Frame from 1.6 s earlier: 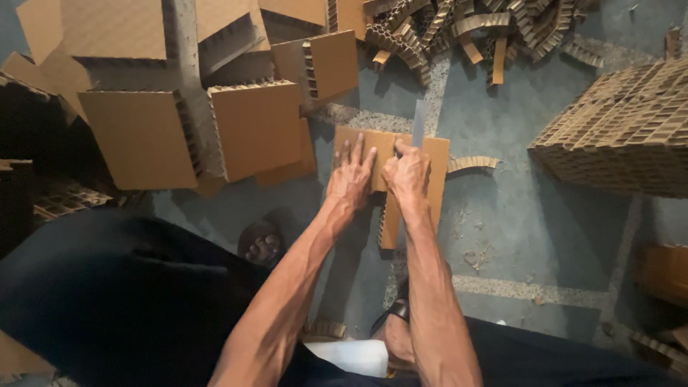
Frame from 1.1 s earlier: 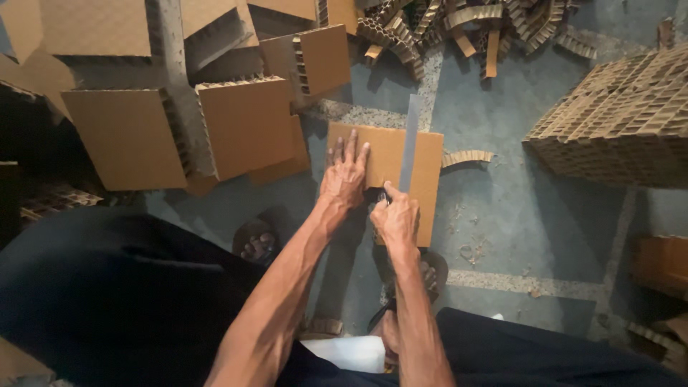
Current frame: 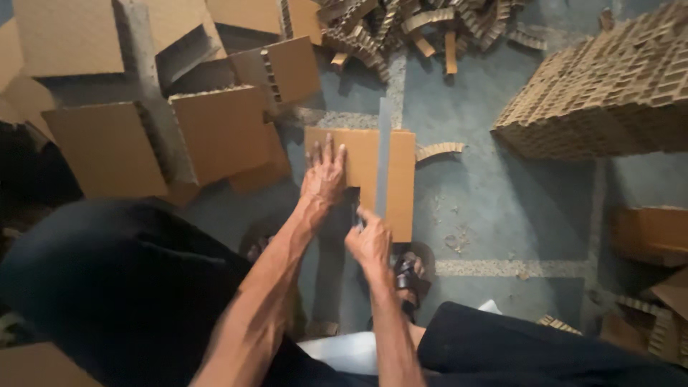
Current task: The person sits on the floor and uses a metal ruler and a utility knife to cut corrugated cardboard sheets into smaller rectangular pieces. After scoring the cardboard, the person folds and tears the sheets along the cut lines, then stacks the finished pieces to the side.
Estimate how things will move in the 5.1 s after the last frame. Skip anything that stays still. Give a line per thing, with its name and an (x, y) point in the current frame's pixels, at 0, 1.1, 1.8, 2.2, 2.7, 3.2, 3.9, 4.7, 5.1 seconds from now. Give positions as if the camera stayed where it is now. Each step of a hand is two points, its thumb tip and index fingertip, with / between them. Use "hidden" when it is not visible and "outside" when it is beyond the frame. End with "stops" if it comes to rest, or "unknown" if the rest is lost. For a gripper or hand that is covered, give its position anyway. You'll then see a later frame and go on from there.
metal ruler: (383, 163) (371, 171) stops
black utility knife: (360, 220) (373, 226) (388, 240) (388, 242) (390, 245) (386, 238) stops
left hand: (337, 177)/(341, 146) (362, 210)/(369, 155) (360, 214)/(367, 154) stops
right hand: (358, 224)/(361, 205) (367, 230)/(376, 215) (372, 241)/(376, 239) (377, 240)/(374, 239) (406, 236)/(374, 234) (366, 242)/(372, 234) stops

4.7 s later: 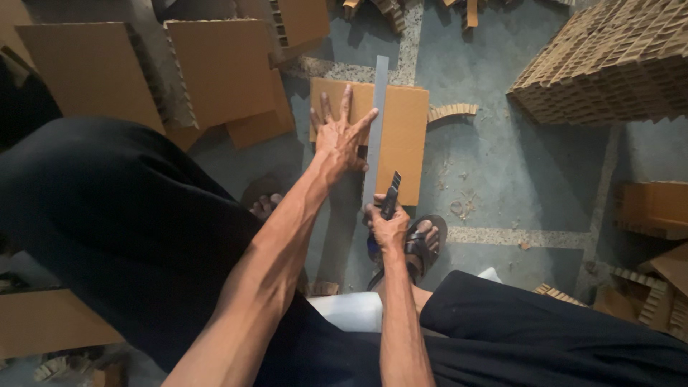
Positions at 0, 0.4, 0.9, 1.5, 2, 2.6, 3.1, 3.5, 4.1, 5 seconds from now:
black utility knife: (390, 201) (390, 200) (392, 201) (393, 201) (392, 202) (392, 201) (388, 199) (400, 193) (386, 130) (387, 121)
left hand: (365, 175)/(376, 110) (365, 175)/(376, 109) (365, 176)/(375, 110) (366, 176)/(375, 111) (366, 176)/(375, 111) (365, 177)/(375, 111) (362, 174)/(370, 107) (357, 159)/(372, 106) (367, 144)/(373, 110) (360, 153)/(373, 111)
right hand: (369, 206)/(375, 198) (369, 206)/(376, 197) (371, 206)/(378, 197) (371, 206)/(378, 198) (370, 207)/(377, 199) (370, 207)/(377, 199) (368, 207)/(374, 199) (388, 192)/(393, 196) (381, 130)/(389, 112) (383, 120)/(388, 103)

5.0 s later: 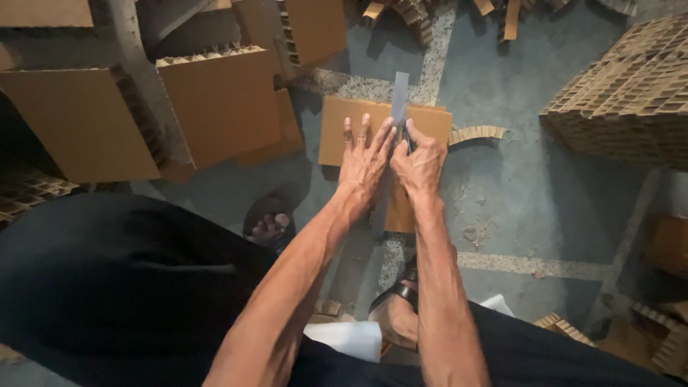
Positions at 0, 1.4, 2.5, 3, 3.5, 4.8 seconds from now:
metal ruler: (390, 152) (393, 156) (426, 153) stops
black utility knife: (409, 141) (397, 270) (434, 236) (402, 149) (403, 137) (393, 231)
left hand: (376, 170)/(393, 126) (379, 198)/(394, 128) (358, 158)/(374, 126) (355, 153)/(368, 126) (369, 161)/(380, 128) (368, 159)/(376, 122)
right hand: (404, 139)/(411, 120) (390, 268)/(393, 247) (414, 225)/(422, 233) (398, 152)/(411, 130) (399, 137)/(407, 120) (387, 234)/(391, 220)

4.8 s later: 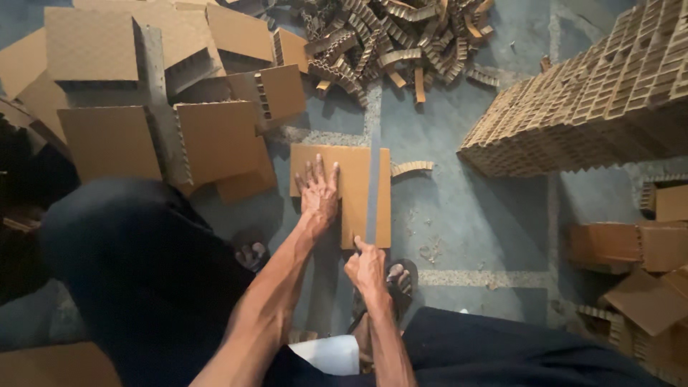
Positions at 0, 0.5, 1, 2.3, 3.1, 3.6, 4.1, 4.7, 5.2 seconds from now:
black utility knife: (358, 250) (358, 260) (356, 262) (355, 200) (346, 168) (346, 197) (371, 241) (399, 255) (371, 246)
L-shaped cardboard sheet: (351, 184) (352, 185) (350, 186) (351, 189) (352, 187) (352, 185) (355, 190) (366, 178) (351, 191)
left hand: (332, 195)/(336, 165) (331, 194)/(335, 165) (329, 195)/(335, 164) (327, 195)/(327, 165) (324, 190)/(327, 166) (323, 189)/(326, 165) (322, 181)/(328, 157) (337, 204)/(320, 152) (336, 236)/(304, 189)
right hand: (353, 253)/(356, 241) (353, 268)/(357, 250) (351, 267)/(353, 255) (353, 207)/(361, 189) (343, 174)/(350, 159) (346, 201)/(348, 196) (366, 242)/(371, 234) (380, 246)/(384, 239) (356, 242)/(360, 234)

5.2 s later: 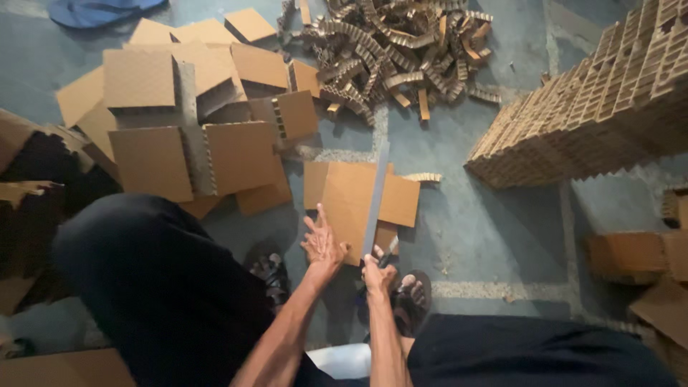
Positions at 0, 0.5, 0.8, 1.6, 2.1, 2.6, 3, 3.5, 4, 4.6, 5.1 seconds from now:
metal ruler: (376, 200) (374, 200) (382, 198) (377, 179) (377, 179) (377, 179) (377, 179) (383, 190) (383, 190) (379, 182) (379, 182)
black utility knife: (384, 260) (386, 261) (391, 261) (373, 199) (372, 196) (372, 190) (369, 220) (399, 240) (386, 239) stops
left hand: (348, 248)/(316, 205) (360, 245)/(368, 205) (364, 244)/(374, 203) (342, 251)/(355, 214) (342, 266)/(353, 216) (344, 269)/(355, 215) (347, 250)/(355, 214) (353, 251)/(355, 217) (366, 226)/(363, 184) stops
right hand: (369, 257)/(372, 249) (374, 255)/(376, 252) (378, 252)/(379, 250) (370, 197)/(378, 184) (369, 194)/(377, 183) (369, 191)/(368, 189) (367, 220)/(367, 218) (382, 237)/(392, 238) (376, 239)/(385, 238) (374, 238)/(378, 241) (373, 238)/(378, 244)

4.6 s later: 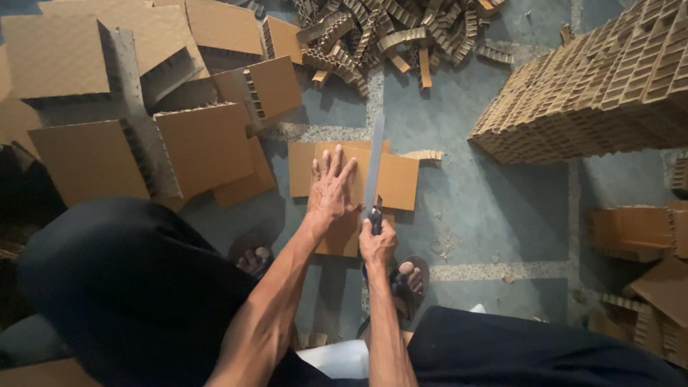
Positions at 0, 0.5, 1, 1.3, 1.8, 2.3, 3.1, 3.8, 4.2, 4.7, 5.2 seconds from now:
metal ruler: (373, 169) (372, 168) (371, 167) (370, 167) (370, 166) (371, 165) (373, 160) (372, 156) (375, 159) (383, 175) (387, 169)
black utility knife: (375, 219) (375, 219) (375, 220) (375, 218) (374, 218) (375, 219) (382, 185) (382, 176) (383, 219) (389, 227) (386, 194)
left hand: (360, 211)/(352, 158) (361, 210)/(351, 158) (361, 210)/(352, 159) (361, 211)/(351, 158) (360, 210)/(354, 157) (357, 200)/(370, 159) (369, 190)/(372, 163) (361, 193)/(371, 164) (364, 204)/(371, 161) (353, 225)/(356, 181) (340, 234)/(350, 194)
right hand: (367, 219)/(372, 222) (366, 219)/(372, 225) (367, 219)/(372, 219) (366, 219)/(371, 220) (366, 218)/(370, 223) (366, 218)/(371, 223) (378, 185)/(388, 169) (379, 174)/(384, 162) (380, 218)/(385, 205) (373, 226)/(384, 226) (383, 196)/(395, 180)

